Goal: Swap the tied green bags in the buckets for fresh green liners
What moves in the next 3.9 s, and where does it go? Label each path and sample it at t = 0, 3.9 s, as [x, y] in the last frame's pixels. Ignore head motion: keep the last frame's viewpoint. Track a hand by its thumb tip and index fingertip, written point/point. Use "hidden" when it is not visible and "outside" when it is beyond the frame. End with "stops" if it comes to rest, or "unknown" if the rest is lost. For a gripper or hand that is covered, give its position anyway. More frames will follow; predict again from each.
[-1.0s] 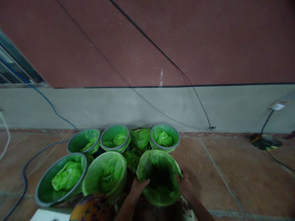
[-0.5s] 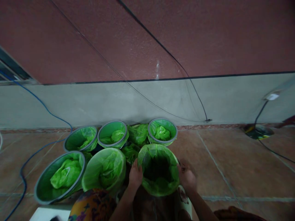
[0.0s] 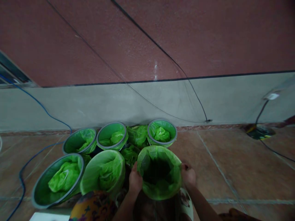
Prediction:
bucket with open green liner: [159, 172] [159, 182]
left hand: [137, 173]/[137, 163] [153, 160]/[153, 148]

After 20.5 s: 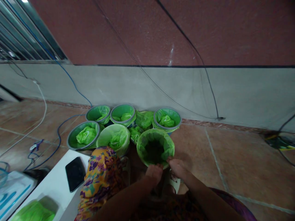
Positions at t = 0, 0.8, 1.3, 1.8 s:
left hand: [159, 172]/[161, 171] [156, 172]/[158, 168] [146, 167]/[148, 167] [162, 168]/[163, 167]
right hand: [172, 165]/[168, 165] [170, 167]/[166, 167] [170, 163]/[162, 159] unknown

